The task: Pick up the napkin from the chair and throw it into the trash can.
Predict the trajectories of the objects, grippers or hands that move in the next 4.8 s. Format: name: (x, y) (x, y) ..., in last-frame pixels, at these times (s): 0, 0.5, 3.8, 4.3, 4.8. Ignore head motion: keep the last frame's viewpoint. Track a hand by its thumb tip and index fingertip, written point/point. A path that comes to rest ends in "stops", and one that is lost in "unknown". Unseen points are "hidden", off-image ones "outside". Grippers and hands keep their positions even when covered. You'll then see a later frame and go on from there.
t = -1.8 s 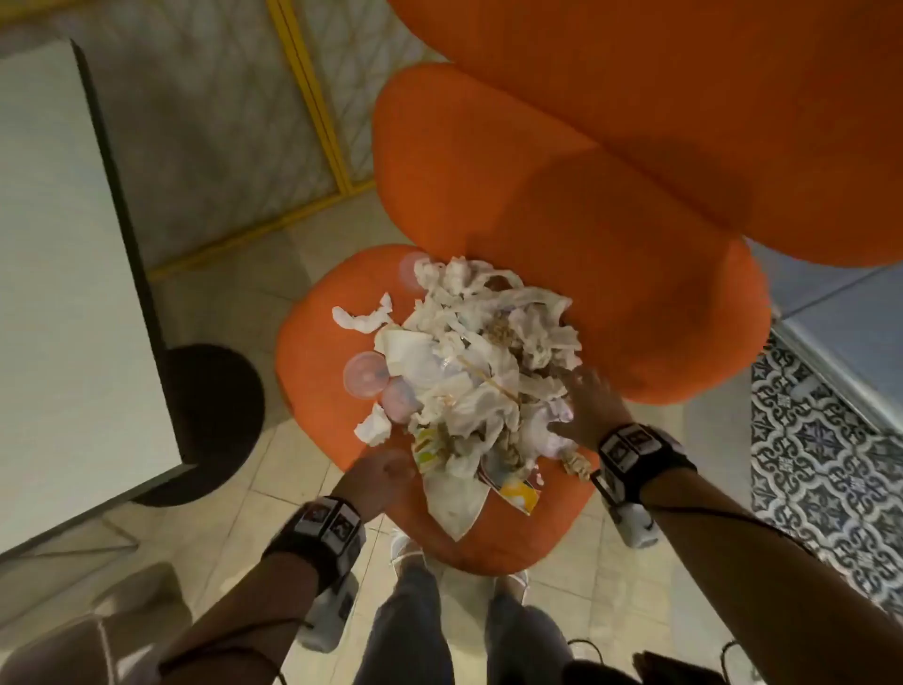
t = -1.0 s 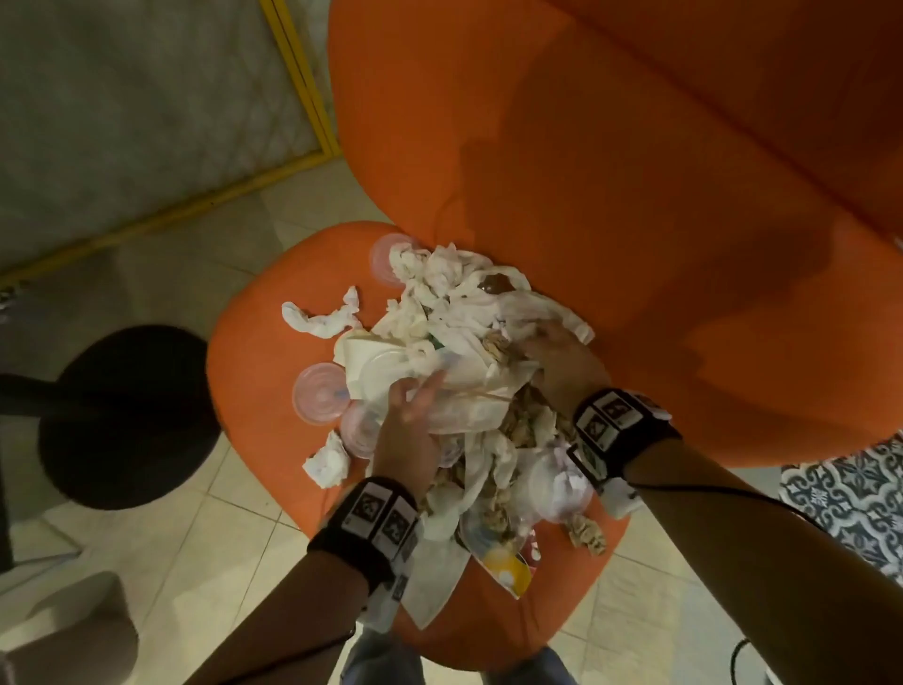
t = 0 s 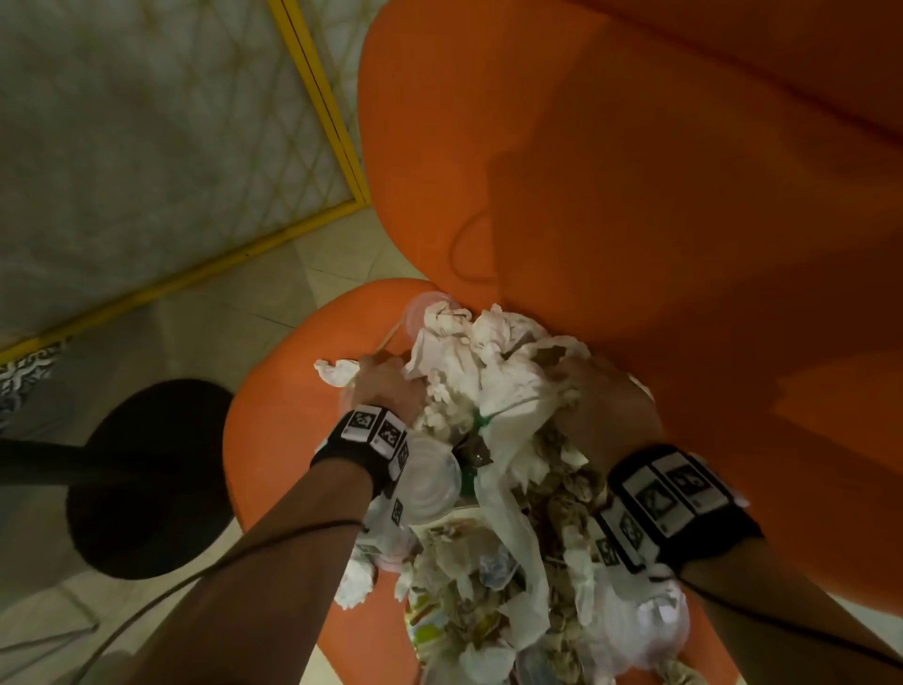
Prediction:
bunch of white napkins: (487, 374) (582, 440) outside outside outside
left hand: (419, 375)/(402, 371) (521, 332)/(475, 312) outside outside outside
right hand: (561, 408)/(548, 372) (643, 499)/(665, 434) outside outside outside

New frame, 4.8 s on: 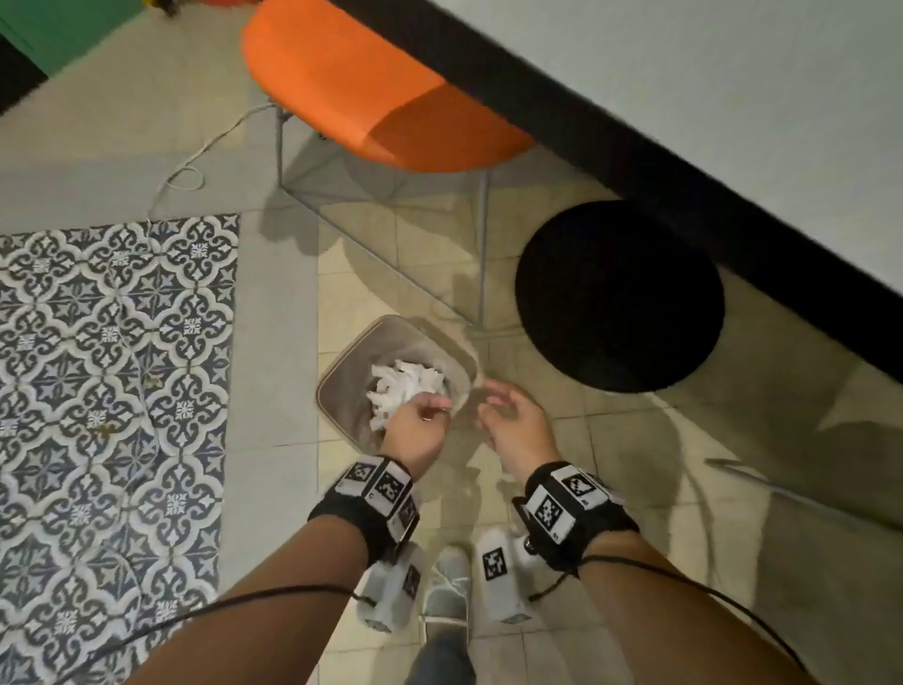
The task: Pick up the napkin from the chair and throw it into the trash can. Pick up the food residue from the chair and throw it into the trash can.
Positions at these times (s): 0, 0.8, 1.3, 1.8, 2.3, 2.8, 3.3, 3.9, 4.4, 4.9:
left hand: (442, 416)/(454, 407) outside outside outside outside outside outside outside outside outside
right hand: (478, 411)/(476, 384) outside outside outside outside outside outside outside outside outside

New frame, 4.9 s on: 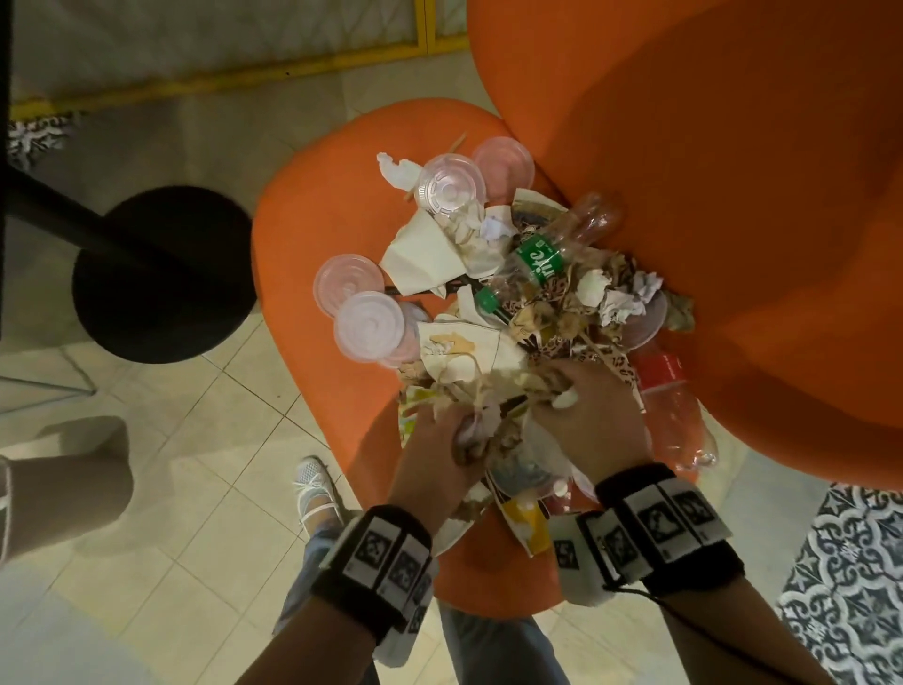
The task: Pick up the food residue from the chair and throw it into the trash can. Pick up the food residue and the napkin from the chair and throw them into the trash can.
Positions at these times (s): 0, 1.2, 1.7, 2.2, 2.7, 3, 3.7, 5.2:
wad of brown scraps and white tissue: (477, 424) (167, 436) outside outside (28, 490) (28, 490) hidden hidden
clump of brown food residue: (547, 387) (292, 380) outside (16, 504) (19, 495) (19, 495) hidden hidden
left hand: (489, 454)/(479, 411) (136, 448)/(98, 434) outside outside outside (69, 449)/(84, 443) (510, 426)/(503, 388) (447, 367)/(429, 353)
right hand: (533, 405)/(534, 374) (190, 431)/(188, 392) outside outside outside (111, 401)/(96, 393) (635, 490)/(650, 462) (589, 390)/(569, 369)

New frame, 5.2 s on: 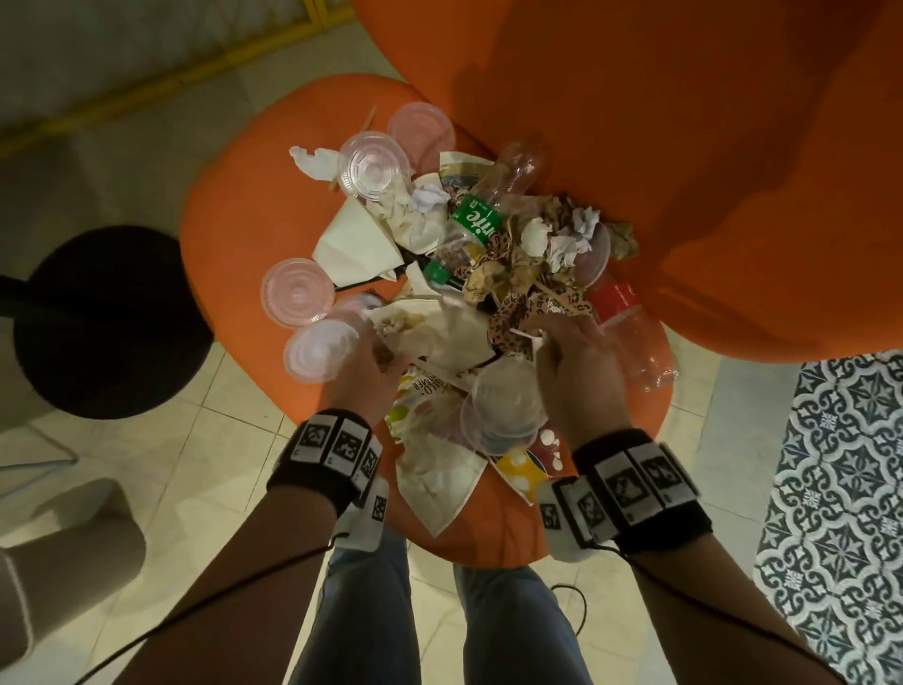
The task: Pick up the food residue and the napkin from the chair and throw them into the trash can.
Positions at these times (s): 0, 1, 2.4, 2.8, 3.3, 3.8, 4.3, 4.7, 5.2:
bunch of brown residue and napkin scraps: (562, 240) (562, 240) (567, 233) (587, 243) (613, 271) (626, 273) (613, 268) (620, 277) (557, 264)
handful of brown food scraps: (494, 278) (494, 278) (527, 241) (545, 236) (497, 275) (489, 303) (511, 298) (527, 307) (520, 293)
left hand: (414, 348)/(394, 338) (354, 293)/(349, 317) (543, 266)/(544, 216) (531, 265)/(547, 245) (508, 280)/(495, 262) (482, 301)/(499, 295) (507, 298)/(500, 292) (540, 323)/(528, 294) (540, 306)/(514, 284)
right hand: (550, 336)/(527, 321) (530, 308)/(522, 345) (576, 250)/(574, 198) (598, 261)/(614, 239) (608, 277)/(607, 267) (621, 278)/(620, 265) (590, 276)/(616, 235) (594, 274)/(609, 263) (524, 261)/(566, 256)

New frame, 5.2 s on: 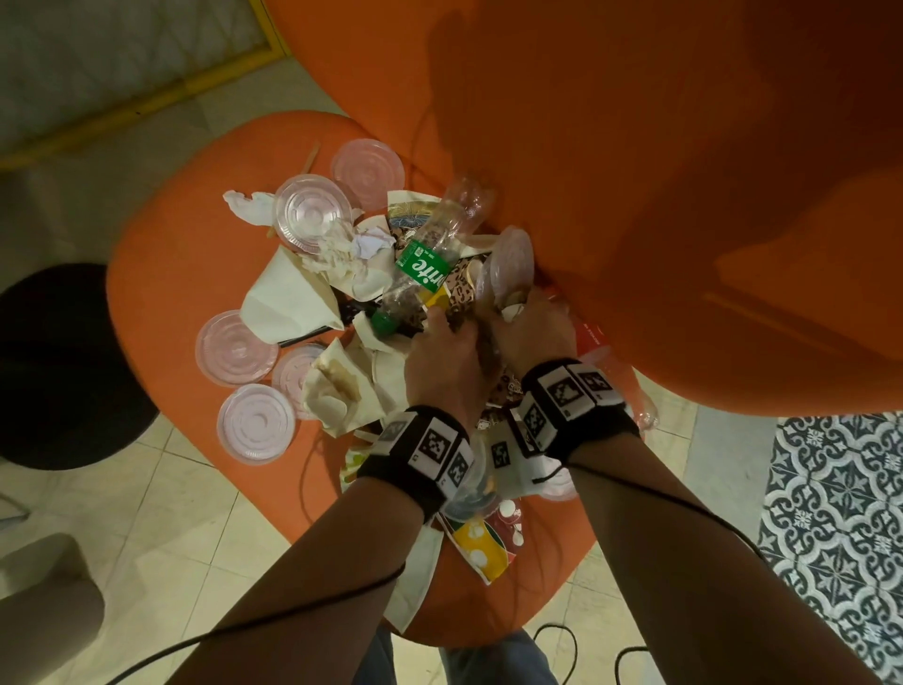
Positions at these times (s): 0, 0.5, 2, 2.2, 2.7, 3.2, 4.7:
bunch of brown residue and napkin scraps: (514, 308) (528, 310) (533, 341) (521, 363) (535, 379) (541, 323) (573, 312)
handful of brown food scraps: (477, 339) (461, 334) (352, 376) (381, 385) (453, 379) hidden (417, 351)
left hand: (496, 355)/(470, 330) (475, 335)/(453, 322) (376, 369)/(362, 352) (396, 377)/(417, 369) (463, 385)/(467, 362) (464, 362)/(488, 322) (438, 353)/(421, 338)
right hand: (478, 306)/(525, 296) (508, 312)/(520, 305) (501, 364)/(528, 328) (499, 397)/(523, 383) (500, 411)/(511, 377) (516, 332)/(531, 327) (552, 323)/(570, 316)

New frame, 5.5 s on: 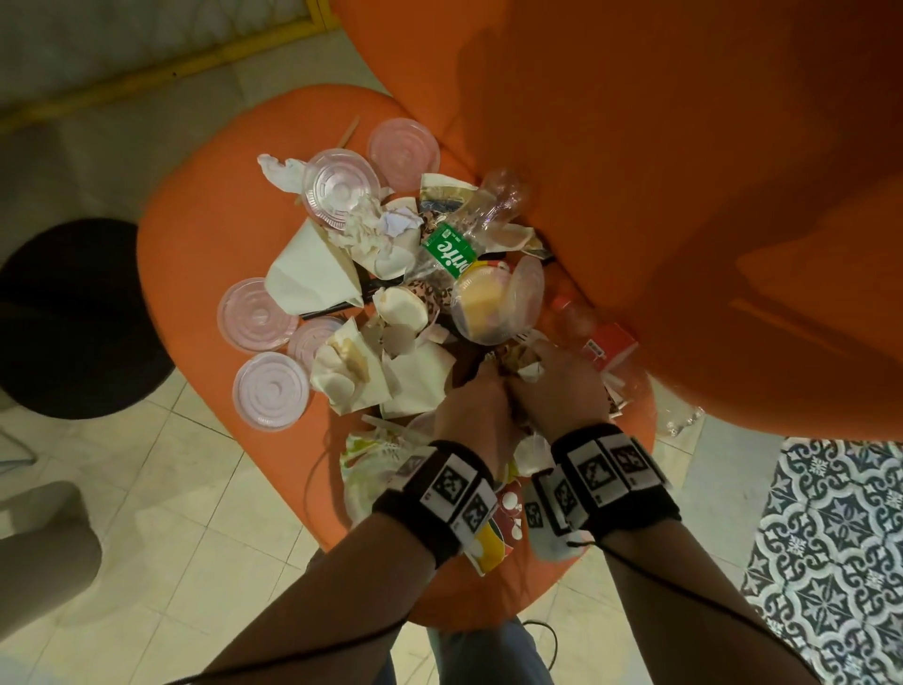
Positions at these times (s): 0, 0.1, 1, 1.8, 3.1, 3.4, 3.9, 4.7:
twisted white napkin: (282, 172) (282, 172) (282, 172) (281, 163) (302, 175) (336, 265) hidden hidden
bunch of brown residue and napkin scraps: (525, 363) (520, 362) (520, 316) (339, 215) (471, 230) (460, 280) (490, 311) (533, 316)
handful of brown food scraps: (494, 370) (489, 369) (472, 356) hidden (229, 172) (284, 260) (375, 281) (389, 294)
left hand: (517, 403)/(495, 369) (505, 399)/(491, 366) (493, 368)/(487, 320) (286, 157)/(270, 107) (268, 176)/(266, 162) (319, 261)/(309, 255) (383, 268)/(355, 260) (414, 272)/(377, 281)
right hand: (503, 370)/(519, 362) (501, 372)/(517, 367) (495, 309)/(503, 291) (319, 215)/(339, 198) (440, 231)/(454, 209) (430, 287)/(442, 262) (459, 319)/(468, 300) (498, 323)/(513, 303)

